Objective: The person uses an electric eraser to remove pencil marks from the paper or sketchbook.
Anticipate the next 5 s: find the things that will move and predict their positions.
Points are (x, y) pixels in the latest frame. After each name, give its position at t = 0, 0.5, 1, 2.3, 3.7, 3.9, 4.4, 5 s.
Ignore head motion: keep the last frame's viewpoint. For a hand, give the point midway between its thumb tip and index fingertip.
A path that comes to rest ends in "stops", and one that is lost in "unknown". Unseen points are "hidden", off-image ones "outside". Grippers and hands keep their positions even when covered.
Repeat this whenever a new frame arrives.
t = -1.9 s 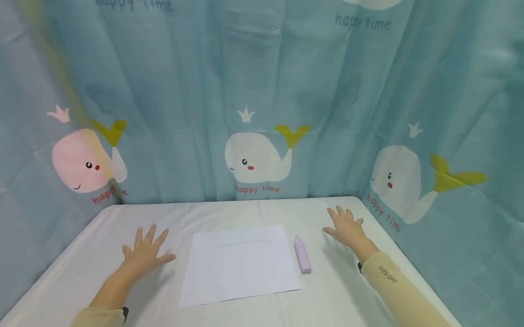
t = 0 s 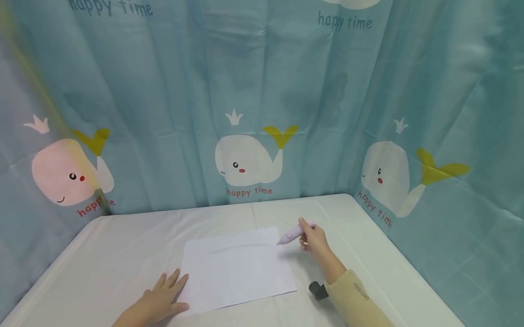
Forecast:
lilac electric eraser: (295, 233) (284, 230) stops
left hand: (181, 295) (180, 295) (179, 287) (187, 272) unknown
right hand: (295, 226) (273, 228) (268, 234) stops

